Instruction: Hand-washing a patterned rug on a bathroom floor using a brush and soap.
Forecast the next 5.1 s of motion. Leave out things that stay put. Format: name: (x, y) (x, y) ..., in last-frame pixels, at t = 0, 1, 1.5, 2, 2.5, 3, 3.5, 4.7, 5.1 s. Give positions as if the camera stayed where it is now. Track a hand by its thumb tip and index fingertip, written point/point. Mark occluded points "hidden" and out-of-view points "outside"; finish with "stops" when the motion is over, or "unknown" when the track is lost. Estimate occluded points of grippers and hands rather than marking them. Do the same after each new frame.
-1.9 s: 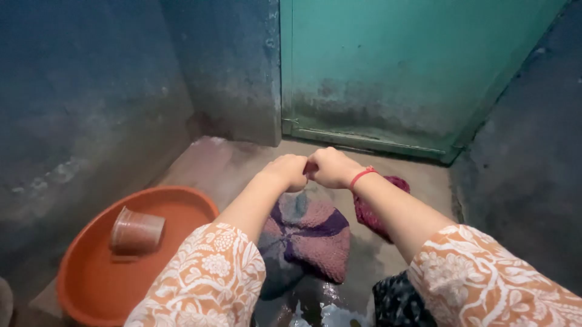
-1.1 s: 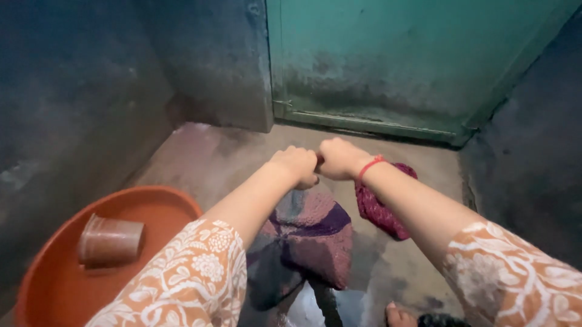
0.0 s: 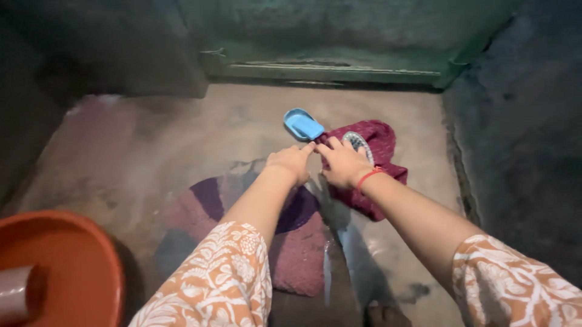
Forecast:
round pink, purple and grey knitted rug: (277, 227) (277, 227) (277, 227) (253, 234) (250, 216) (252, 204) (247, 206) (246, 200) (246, 200)
green oval scrub brush: (357, 145) (347, 157) (293, 169) (298, 204) (290, 150) (284, 179) (292, 167) (312, 162) (312, 159)
left hand: (308, 178)/(312, 143) (336, 173)/(333, 163) (278, 181)/(273, 173) (243, 224)/(249, 201) (229, 195)/(236, 169) (253, 228)/(245, 187) (248, 233)/(241, 186) (238, 208)/(238, 188) (147, 182)/(140, 176)
right hand: (323, 177)/(316, 149) (337, 164)/(346, 152) (274, 170)/(294, 157) (294, 224)/(297, 197) (297, 171)/(302, 140) (286, 205)/(275, 180) (289, 188)/(287, 163) (284, 180)/(293, 147) (149, 181)/(145, 164)

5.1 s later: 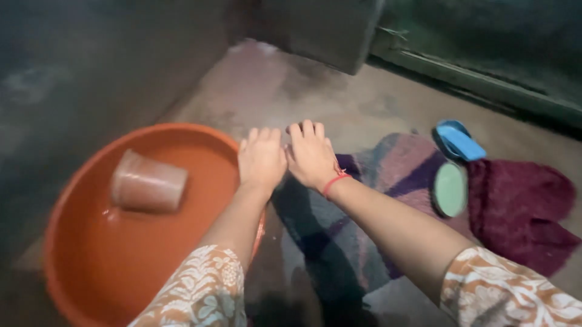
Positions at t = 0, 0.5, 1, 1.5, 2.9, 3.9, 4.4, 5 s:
round pink, purple and grey knitted rug: (373, 209) (373, 209) (373, 209) (373, 209) (351, 216) (387, 229) (387, 229) (362, 218)
worn orange plastic mug: (149, 184) (137, 182) (169, 186) (189, 188) (411, 225) (366, 175) (220, 210) (221, 216)
left hand: (282, 148)/(277, 140) (194, 175)/(159, 151) (174, 165)/(162, 168) (196, 166)/(175, 158) (354, 153)/(345, 156) (336, 136)/(340, 133) (218, 147)/(212, 152) (318, 168)/(313, 163)
right hand: (287, 149)/(289, 132) (205, 182)/(204, 161) (202, 189)/(206, 169) (220, 178)/(222, 155) (401, 182)/(414, 189) (369, 115)/(349, 131) (224, 180)/(225, 173) (337, 171)/(340, 166)

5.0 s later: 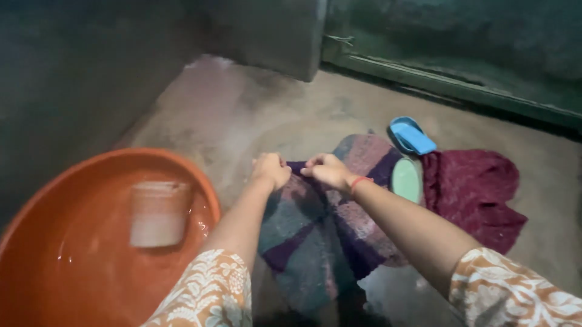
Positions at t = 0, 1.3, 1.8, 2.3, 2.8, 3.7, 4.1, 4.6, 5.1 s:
green oval scrub brush: (406, 182) (388, 181) (384, 179) (368, 185) (401, 172) (361, 186) (381, 174) (362, 179) (368, 179)
left hand: (286, 171)/(282, 167) (311, 229)/(315, 179) stops
right hand: (304, 171)/(309, 167) (371, 194)/(387, 179) (367, 193)/(385, 182) (356, 207)/(365, 189) (384, 188)/(401, 172) (351, 205)/(361, 184) (370, 196)/(378, 176) (349, 199)/(357, 179) (359, 201)/(363, 180)

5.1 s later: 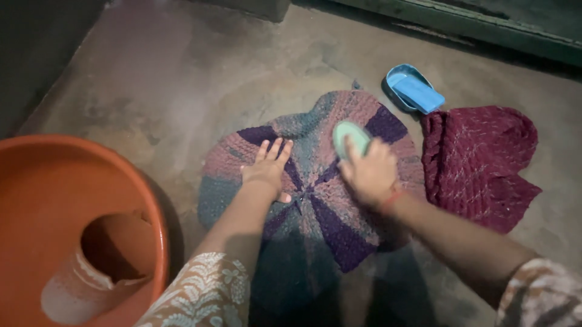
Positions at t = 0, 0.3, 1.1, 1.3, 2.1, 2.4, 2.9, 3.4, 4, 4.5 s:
round pink, purple and grey knitted rug: (306, 193) (307, 193) (308, 197) (307, 196) (304, 196) (306, 196) (305, 197) (306, 202) (308, 206) (311, 204)
green oval scrub brush: (352, 143) (386, 127) (326, 161) (343, 145) (317, 172) (376, 124) (343, 137) (323, 146) (301, 184) (289, 182)
left hand: (287, 203)/(292, 140) (285, 204)/(291, 141) (272, 157)/(269, 145) (278, 161)/(288, 152) (289, 171)/(289, 134) (297, 200)/(291, 137) (294, 201)/(286, 133) (286, 200)/(275, 129) (276, 197)/(275, 131) (269, 163)/(266, 131)
right hand: (343, 165)/(349, 137) (374, 148)/(384, 120) (339, 178)/(330, 148) (344, 179)/(333, 154) (325, 196)/(313, 168) (362, 143)/(371, 120) (340, 163)/(339, 135) (322, 172)/(316, 144) (313, 210)/(292, 189) (296, 209)/(279, 184)

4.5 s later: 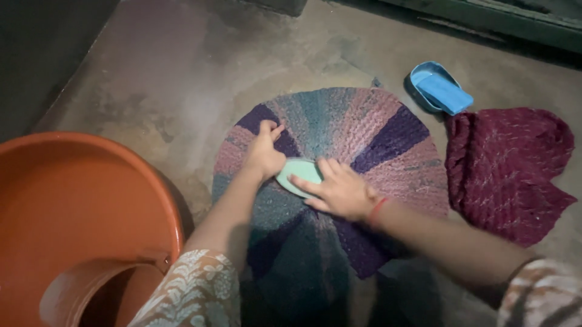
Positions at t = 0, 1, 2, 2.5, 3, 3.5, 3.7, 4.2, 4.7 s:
round pink, purple and grey knitted rug: (323, 200) (330, 192) (321, 194) (320, 197) (320, 192) (325, 188) (320, 186) (331, 188) (332, 188)
green oval scrub brush: (301, 177) (308, 135) (379, 101) (319, 157) (441, 141) stops
left hand: (280, 158)/(278, 127) (267, 119)/(262, 123) (267, 121)/(262, 127) (291, 123)/(281, 124) (304, 167)/(289, 140) (301, 216)/(308, 163) (296, 213)/(303, 168) (304, 216)/(310, 174) (313, 157)/(310, 135)
right hand: (308, 205)/(290, 179) (311, 166)/(310, 136) (371, 124)/(382, 97) (323, 183)/(308, 157) (394, 161)/(393, 127) (347, 186)/(349, 153) (342, 196)/(336, 165) (340, 194)/(338, 173) (351, 170)/(363, 157)

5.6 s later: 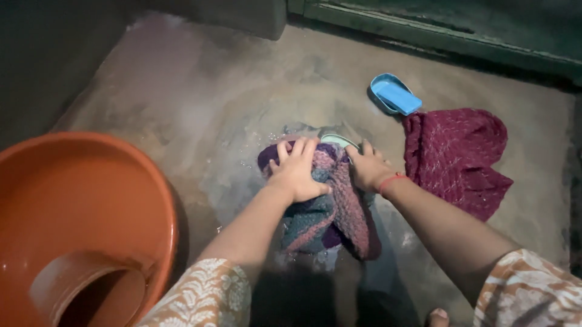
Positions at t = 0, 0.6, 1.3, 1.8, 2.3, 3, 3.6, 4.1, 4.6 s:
round pink, purple and grey knitted rug: (318, 195) (329, 194) (304, 169) (310, 169) (302, 167) (308, 189) (306, 183) (305, 179) (315, 182)
green oval scrub brush: (340, 143) (393, 129) (394, 139) stops
left hand: (330, 192)/(319, 139) (307, 161)/(311, 143) (284, 163)/(269, 150) (321, 209)/(302, 152) (318, 155)/(295, 140) (313, 225)/(305, 161) (312, 194)/(304, 155) (308, 201)/(297, 153) (306, 208)/(311, 157)
right hand: (355, 172)/(347, 150) (382, 157)/(381, 129) (339, 156)/(332, 156) (321, 208)/(318, 145) (312, 175)/(322, 134) (316, 230)/(308, 161) (316, 198)/(309, 154) (317, 203)/(312, 156) (331, 210)/(320, 166)

